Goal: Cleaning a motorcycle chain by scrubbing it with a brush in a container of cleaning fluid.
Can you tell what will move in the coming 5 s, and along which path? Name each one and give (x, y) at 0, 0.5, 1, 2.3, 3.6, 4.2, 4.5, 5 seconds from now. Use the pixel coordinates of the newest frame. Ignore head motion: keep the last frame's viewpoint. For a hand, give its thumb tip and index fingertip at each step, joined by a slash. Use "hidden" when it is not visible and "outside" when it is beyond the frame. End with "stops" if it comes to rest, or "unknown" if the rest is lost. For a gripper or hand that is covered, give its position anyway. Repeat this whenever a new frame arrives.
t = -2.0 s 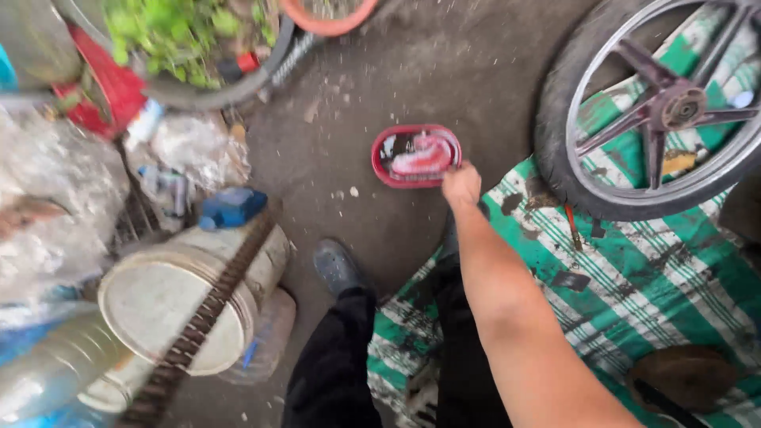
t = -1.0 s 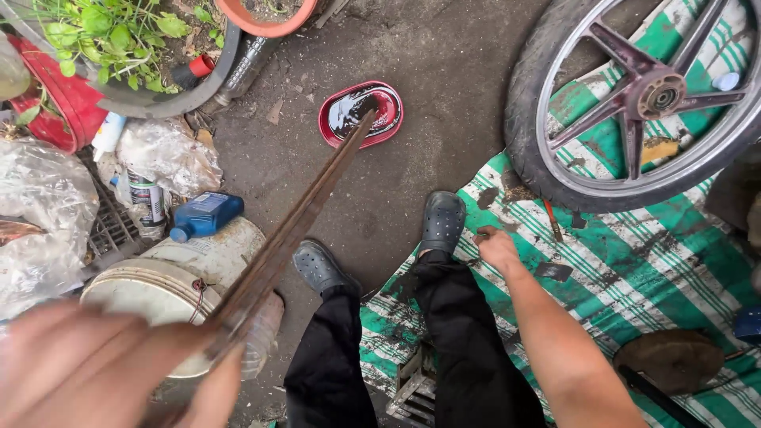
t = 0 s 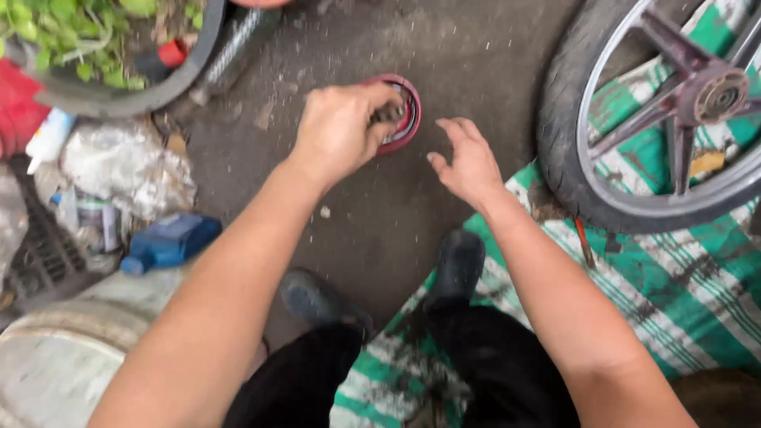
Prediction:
rusty motorcycle chain: (388, 114) (377, 104) (368, 100) (372, 119) (377, 116) (385, 87) (383, 89) (388, 116)
left hand: (382, 127)/(392, 106) (356, 127)/(356, 104) (346, 126)/(342, 105) (340, 119)/(347, 99) (338, 110)/(347, 94) (364, 118)/(354, 70) (350, 106)/(351, 77) (349, 129)/(348, 110)
right hand: (436, 154)/(440, 122) (412, 117)/(402, 81) (389, 99)/(394, 88) (390, 106)/(396, 90) (391, 95)/(398, 81) (410, 114)/(402, 74) (402, 93)/(402, 76) (417, 113)/(423, 100)

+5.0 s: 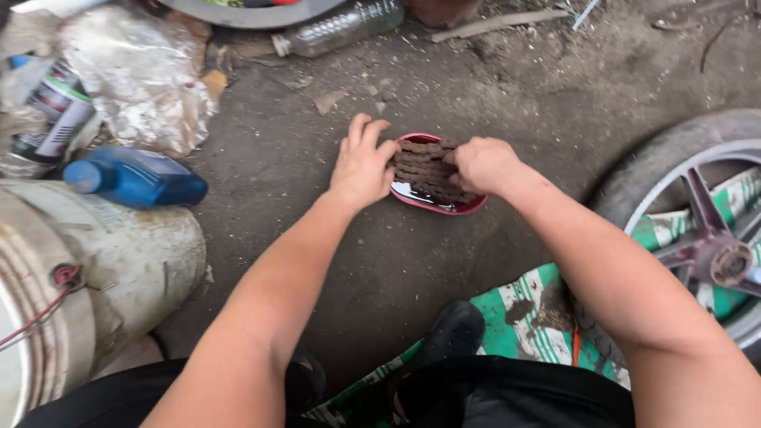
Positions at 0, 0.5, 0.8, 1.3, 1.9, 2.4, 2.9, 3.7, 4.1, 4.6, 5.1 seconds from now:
red oval plastic container: (433, 176) (425, 165) (420, 168) (421, 171) (423, 175) (423, 175) (423, 175) (423, 175) (423, 175) (414, 225) (403, 217)
rusty motorcycle chain: (428, 170) (425, 161) (419, 163) (419, 166) (423, 162) (421, 169) (423, 174) (412, 221) (398, 218) (420, 226) (415, 223)
left hand: (386, 168)/(393, 148) (395, 172)/(399, 132) (393, 159)/(402, 141) (377, 181)/(386, 139) (374, 164)/(384, 136) (387, 192)/(386, 148) (394, 196)/(391, 158) (382, 233)/(387, 201) (365, 215)/(375, 192) (397, 247)/(398, 215) (408, 245)/(402, 236)
right hand: (456, 177)/(463, 167) (465, 163)/(475, 149) (459, 166)/(457, 169) (457, 164)/(467, 158) (438, 196)/(445, 203) (452, 203)/(453, 196) (449, 204)/(447, 200) (432, 268)/(444, 256) (419, 241)/(429, 237) (443, 234)/(459, 234) (447, 229)/(458, 235)

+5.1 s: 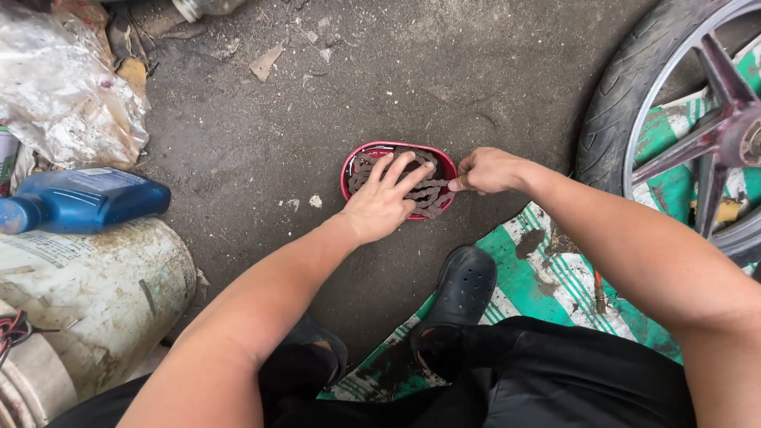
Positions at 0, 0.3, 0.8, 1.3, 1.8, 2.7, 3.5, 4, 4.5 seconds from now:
red oval plastic container: (398, 181) (395, 176) (397, 152) (392, 158) (392, 158) (392, 158) (428, 129) (435, 128) (424, 127)
rusty motorcycle chain: (410, 185) (410, 182) (399, 153) (387, 158) (391, 152) (394, 161) (426, 128) (431, 126) (421, 128)
left hand: (408, 211)/(399, 202) (406, 192)/(399, 192) (337, 131)/(354, 126) (357, 142)/(355, 140) (353, 163)/(360, 141) (352, 148)/(353, 132) (388, 128)/(401, 105) (378, 131)/(391, 105) (371, 124)/(379, 98)
right hand: (450, 187)/(465, 191) (443, 160)/(454, 176) (456, 141)/(467, 140) (423, 196)/(416, 153) (425, 187)/(424, 150) (425, 189)/(426, 164) (449, 130)/(465, 131) (487, 110)/(497, 114) (462, 114)/(498, 108)

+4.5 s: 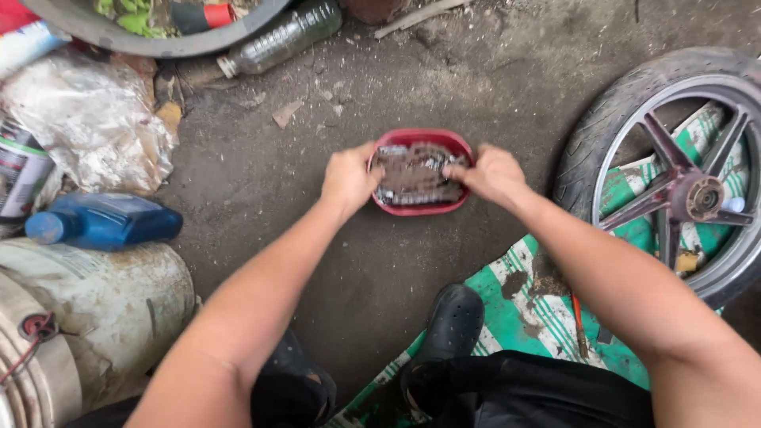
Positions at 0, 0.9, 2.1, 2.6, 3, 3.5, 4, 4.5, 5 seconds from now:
red oval plastic container: (420, 172) (422, 144) (430, 132) (419, 131) (426, 140) (412, 130) (416, 122) (405, 143) (406, 138)
rusty motorcycle chain: (416, 174) (417, 148) (425, 136) (419, 132) (421, 142) (413, 133) (412, 129) (403, 148) (404, 141)
left hand: (374, 165)/(384, 146) (374, 143)/(380, 121) (395, 113)/(417, 87) (366, 149)/(364, 125) (397, 123)/(415, 106) (367, 148)/(361, 122) (368, 108)/(391, 90) (344, 142)/(363, 126) (344, 147)/(367, 126)
right hand: (450, 167)/(480, 167) (454, 145)/(482, 150) (450, 141)/(464, 155) (466, 113)/(482, 124) (451, 147)/(450, 158) (461, 119)/(476, 129) (452, 136)/(458, 145) (457, 143)/(461, 149) (457, 142)/(461, 152)

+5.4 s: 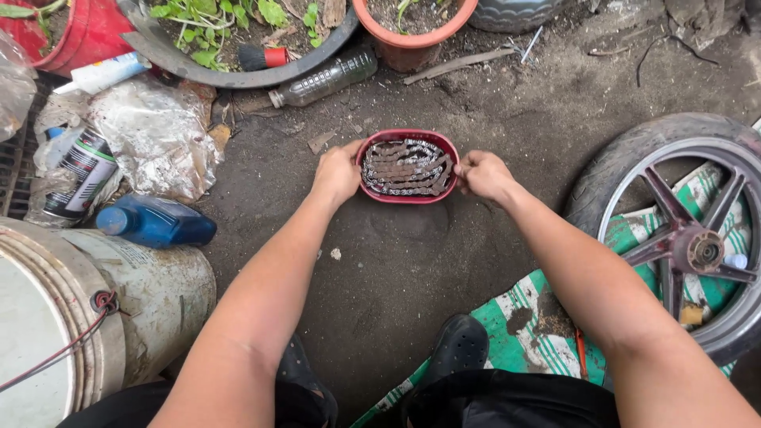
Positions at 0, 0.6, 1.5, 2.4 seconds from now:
left hand: (356, 169)/(366, 147) (342, 219)/(335, 197) outside outside
right hand: (458, 171)/(459, 178) (435, 245)/(448, 226) outside outside

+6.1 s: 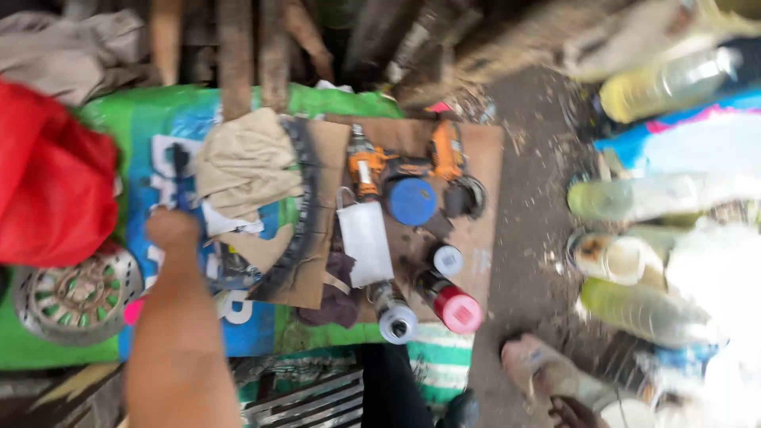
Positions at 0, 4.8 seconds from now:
blue chain brush: (180, 184) outside
right hand: (551, 405)/(543, 401) outside

